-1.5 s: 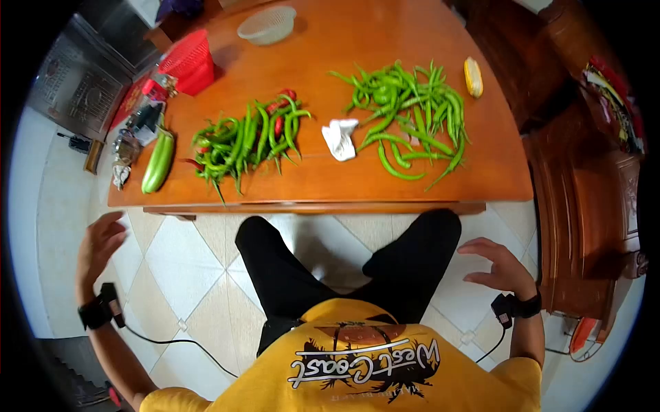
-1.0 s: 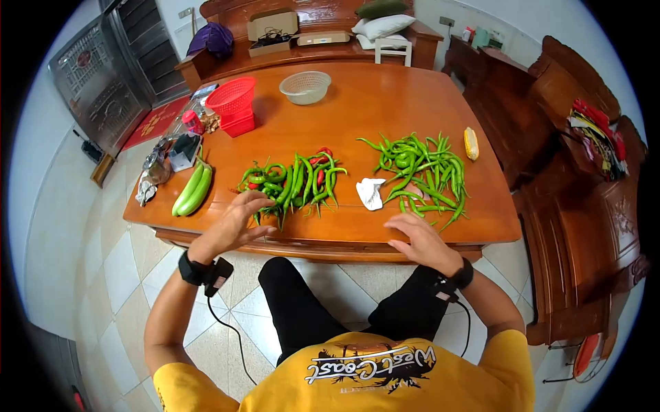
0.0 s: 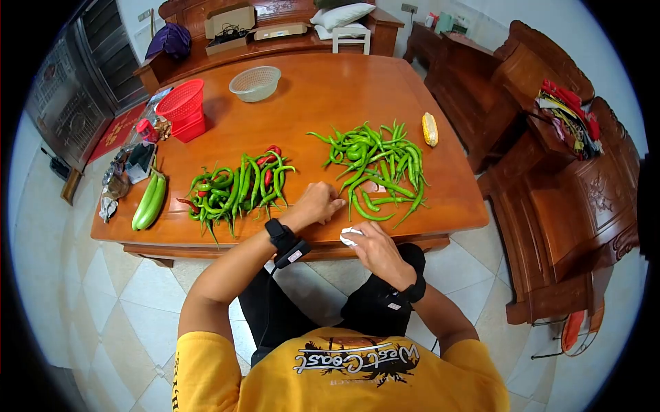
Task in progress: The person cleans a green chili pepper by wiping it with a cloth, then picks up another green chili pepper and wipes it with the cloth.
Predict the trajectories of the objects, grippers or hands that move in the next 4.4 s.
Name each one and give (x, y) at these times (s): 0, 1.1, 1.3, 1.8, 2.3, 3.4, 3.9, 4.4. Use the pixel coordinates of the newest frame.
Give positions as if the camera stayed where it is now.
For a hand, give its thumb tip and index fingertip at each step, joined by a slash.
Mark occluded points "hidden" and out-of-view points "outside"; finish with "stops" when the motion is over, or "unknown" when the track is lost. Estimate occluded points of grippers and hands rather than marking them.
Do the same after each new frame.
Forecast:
white cloth: (350, 236) (326, 212) (340, 205) (348, 206) (328, 218) (307, 246) (311, 244) (318, 239)
green chili pepper: (352, 179) (317, 223) (327, 216) (328, 217) (322, 226) (314, 240) (316, 254) (317, 249)
left hand: (343, 203)/(334, 208) (307, 232)/(306, 235) (312, 232)/(307, 231) (314, 236)/(306, 246) (322, 235)/(312, 249) (308, 263)/(311, 266) (309, 266)/(312, 269) (310, 259)/(311, 264)
right hand: (355, 247)/(345, 236) (331, 218)/(325, 204) (344, 211)/(337, 195) (352, 213)/(348, 198) (332, 227)/(324, 213) (310, 251)/(304, 241) (316, 246)/(310, 234) (319, 243)/(316, 233)

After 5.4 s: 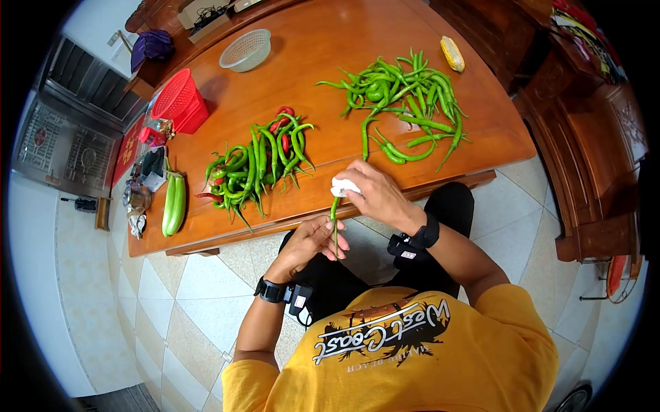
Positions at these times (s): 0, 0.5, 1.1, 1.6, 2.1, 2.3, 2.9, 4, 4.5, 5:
white cloth: (343, 187) (343, 182) (340, 193) (338, 211) (338, 214) (350, 185) (349, 199) hidden hidden (499, 230)
green chili pepper: (335, 204) (334, 200) (334, 206) (339, 222) (339, 224) (346, 207) (347, 219) hidden hidden hidden
left hand: (332, 221)/(343, 230) (327, 223)/(342, 232) (330, 224)/(340, 232) (335, 230)/(339, 237) (338, 232)/(338, 235) stops
right hand: (347, 192)/(339, 179) (347, 190)/(339, 178) (343, 200)/(335, 190) (343, 218)/(331, 206) (343, 217)/(332, 207) (351, 193)/(345, 183) (350, 209)/(342, 197) unknown

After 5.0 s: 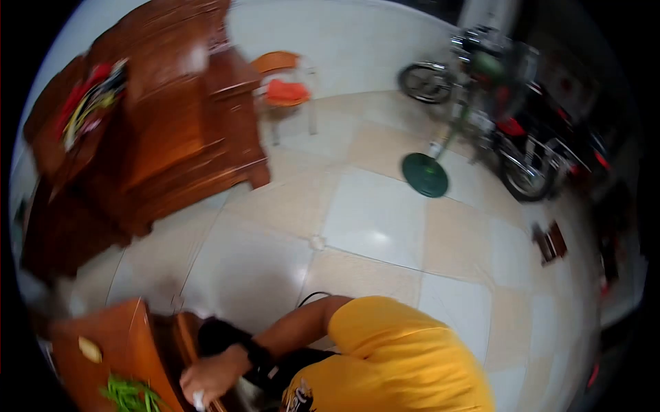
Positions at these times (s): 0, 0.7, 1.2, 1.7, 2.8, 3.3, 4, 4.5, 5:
white cloth: (198, 400) outside outside outside outside outside outside outside outside
left hand: outside/(209, 411) outside outside outside outside outside stops
right hand: (209, 409)/(200, 403) outside outside outside outside outside outside outside outside

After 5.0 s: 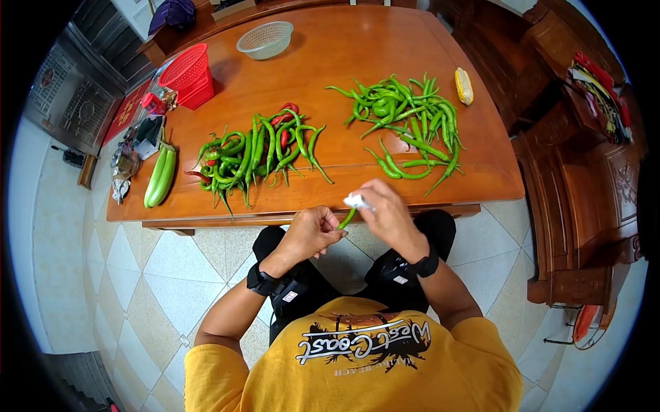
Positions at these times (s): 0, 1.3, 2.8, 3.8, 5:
white cloth: (357, 202) (365, 199) (358, 195) (374, 198) (348, 204)
green chili pepper: (351, 213) (346, 207) (341, 206) (306, 144) (306, 144)
short green chili pepper: (386, 168) (386, 168) (386, 168) (363, 187) (348, 216)
left hand: (345, 232)/(334, 231) (334, 220)/(337, 235) (330, 219)/(332, 238) (314, 187)/(318, 182) (348, 219)/(353, 234)
right hand: (363, 207)/(356, 195) (367, 205)/(359, 191) (361, 201)/(353, 187) (375, 200)/(370, 187) (356, 210)/(348, 198)

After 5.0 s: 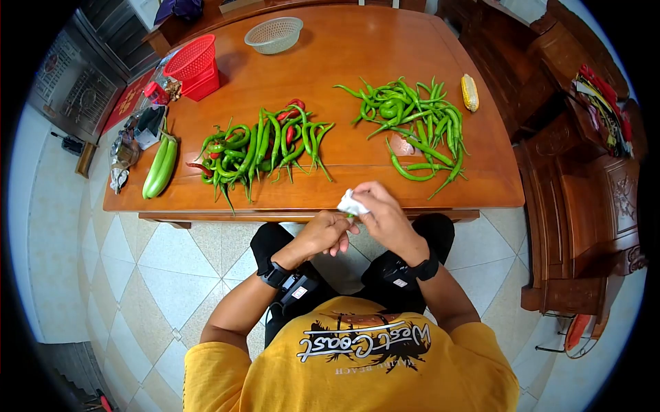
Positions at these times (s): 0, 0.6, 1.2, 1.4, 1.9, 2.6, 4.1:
white cloth: (353, 204) (357, 208) (378, 193) (365, 209) (368, 209) (368, 210) (396, 186)
short green chili pepper: (352, 216) (352, 219) (362, 210) (357, 220) (356, 218) (358, 217) (307, 139)
left hand: (351, 219)/(356, 234) (347, 221)/(354, 232) (355, 226)/(354, 231) (356, 224)/(355, 230) (355, 224)/(354, 228) (354, 220)/(352, 229) (297, 153)/(301, 155)
right hand: (360, 210)/(353, 198) (364, 215)/(353, 209) (373, 196)/(373, 183) (362, 213)/(361, 202) (363, 211)/(362, 202) (365, 210)/(364, 200) (395, 186)/(394, 175)

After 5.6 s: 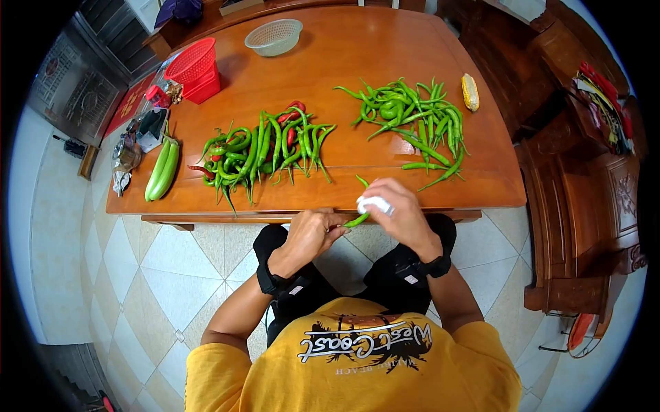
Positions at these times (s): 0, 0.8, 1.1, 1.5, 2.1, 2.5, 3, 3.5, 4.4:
white cloth: (374, 205) (385, 186) (365, 206) (382, 185) (364, 201) (386, 187) (389, 189) (388, 190) (381, 195)
long curved green chili pepper: (365, 213) (375, 209) (363, 212) (361, 201) (351, 205) (359, 198) stops
left hand: (343, 232)/(345, 223) (342, 236)/(343, 227) (349, 227)/(343, 226) (346, 222)/(348, 231) (344, 223)/(351, 235) (345, 224)/(352, 237) (348, 223)/(355, 236) (344, 221)/(355, 232) (341, 216)/(352, 226)
right hand: (370, 207)/(368, 196) (381, 189)/(383, 175) (359, 213)/(362, 198) (376, 189)/(379, 177) (358, 207)/(359, 193) (383, 191)/(383, 180) (384, 194)/(384, 182) (386, 194)/(386, 183) (381, 198)/(377, 190)

